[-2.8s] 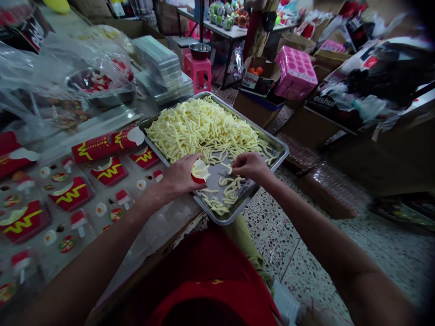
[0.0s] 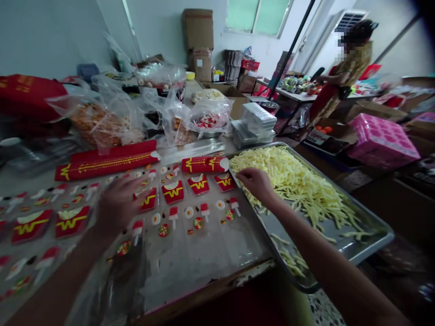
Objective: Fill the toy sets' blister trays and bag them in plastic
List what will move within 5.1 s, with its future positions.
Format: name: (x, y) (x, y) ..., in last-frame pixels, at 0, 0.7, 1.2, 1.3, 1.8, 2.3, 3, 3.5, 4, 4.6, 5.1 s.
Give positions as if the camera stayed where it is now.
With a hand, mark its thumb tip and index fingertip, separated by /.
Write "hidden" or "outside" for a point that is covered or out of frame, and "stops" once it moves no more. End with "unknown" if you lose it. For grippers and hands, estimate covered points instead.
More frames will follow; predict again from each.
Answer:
red toy fries carton: hidden (247, 172) (271, 199) (282, 203) (292, 213) (295, 220) (298, 192) (287, 194) (284, 206) (298, 226) (299, 245)
left hand: (159, 185)/(163, 174) (242, 183)/(244, 157) (278, 211)/(271, 185) (285, 216)/(283, 189) (296, 227)/(297, 199) (291, 229)/(295, 210) (312, 207)/(304, 179) (300, 211)/(287, 181) (296, 223)/(288, 189) (297, 238)/(300, 213) (304, 252)/(311, 221)
right hand: (240, 175)/(239, 177) (257, 178)/(256, 181) (329, 212)/(325, 210) (326, 215)/(324, 211) (313, 218)/(310, 220) (309, 224)/(305, 223) (316, 194)/(314, 184) (332, 246)/(328, 247) (322, 247)/(325, 252) (311, 232)/(311, 234) (304, 240)/(299, 243)

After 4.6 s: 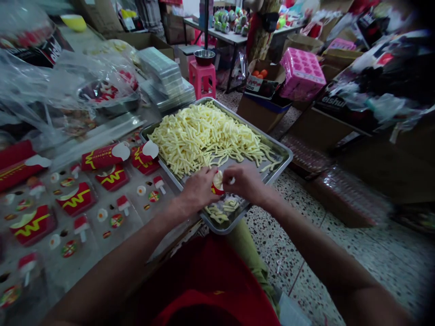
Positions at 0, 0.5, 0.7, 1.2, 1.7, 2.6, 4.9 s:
red toy fries carton: (217, 183) (210, 203) (199, 189) (188, 181) (191, 184) outside hidden
left hand: (217, 195)/(218, 171) (217, 206)/(220, 177) (208, 200)/(205, 171) (198, 191)/(189, 163) (203, 197)/(190, 165) (20, 320)/outside unknown
right hand: (227, 185)/(226, 186) (213, 197)/(209, 201) (222, 171)/(218, 170) (223, 167)/(223, 166) (211, 174)/(211, 168) outside (138, 161)/(142, 164)

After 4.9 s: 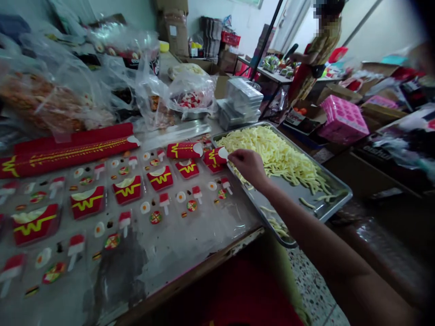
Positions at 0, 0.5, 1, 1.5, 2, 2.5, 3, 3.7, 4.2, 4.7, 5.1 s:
red toy fries carton: hidden (224, 154) (240, 158) (237, 170) (262, 173) (275, 189) (288, 193) (272, 177) (264, 177) (264, 182) (280, 182)
right hand: (226, 159)/(225, 162) (224, 154)/(222, 158) (244, 166)/(240, 166) (299, 174)/(289, 169) (299, 194)/(298, 185) (291, 194)/(288, 193) (298, 187)/(294, 183) (294, 179)/(287, 177) (279, 184)/(275, 183) (293, 186)/(289, 184) (283, 180)/(278, 181)

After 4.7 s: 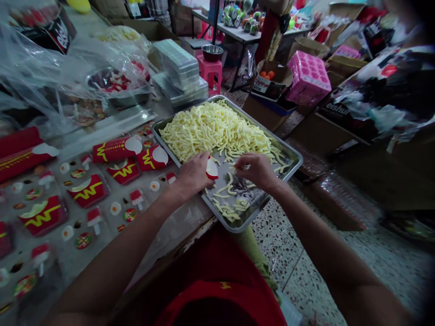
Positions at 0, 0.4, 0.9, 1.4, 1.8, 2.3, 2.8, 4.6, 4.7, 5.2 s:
red toy fries carton: (211, 169) (226, 167) (204, 158) (186, 170) (187, 185) (195, 197) hidden outside outside hidden
left hand: (213, 181)/(211, 156) (231, 176)/(232, 157) (213, 168)/(204, 140) (199, 180)/(186, 150) (199, 192)/(189, 159) (203, 204)/(196, 171) (160, 195)/(149, 177) unknown
right hand: (240, 168)/(236, 167) (226, 165)/(220, 167) (236, 180)/(228, 181) (223, 183)/(220, 181) (221, 187)/(218, 185) (219, 185)/(219, 183) (157, 198)/(150, 197) (180, 170)/(175, 155) (164, 161)/(167, 163) (150, 153)/(152, 156)

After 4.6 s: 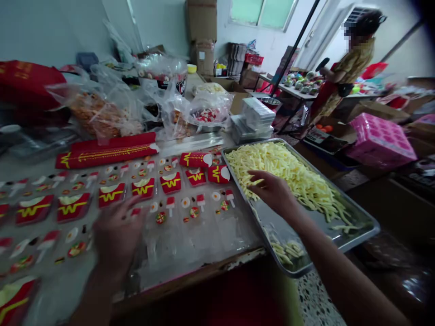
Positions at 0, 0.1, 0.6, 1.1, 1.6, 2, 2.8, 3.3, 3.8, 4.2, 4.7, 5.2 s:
red toy fries carton: hidden hidden (228, 161) (231, 169) (229, 180) (216, 184) (258, 193) (256, 195) (259, 196) (272, 214) (300, 196) (283, 183)
right hand: (249, 189)/(245, 176) (236, 177)/(234, 179) (227, 168)/(225, 171) (229, 177)/(230, 182) (238, 185)/(237, 188) (272, 198)/(260, 196) (312, 221)/(304, 207) (314, 209)/(308, 208) (287, 224)/(290, 224) (292, 223)/(294, 227) (308, 194)/(308, 198) unknown

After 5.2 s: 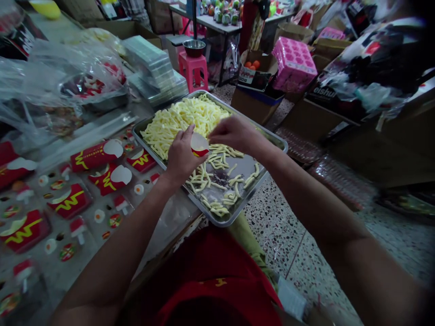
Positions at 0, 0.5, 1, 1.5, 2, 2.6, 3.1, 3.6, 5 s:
red toy fries carton: (199, 146) (200, 161) (215, 151) (213, 154) (211, 169) (182, 191) (149, 203) (142, 209) outside
left hand: (207, 154)/(197, 125) (205, 170)/(198, 144) (216, 163)/(215, 142) (231, 159)/(222, 140) (219, 186)/(210, 155) (193, 192)/(182, 167) (171, 199)/(143, 178) (160, 209)/(123, 188) outside

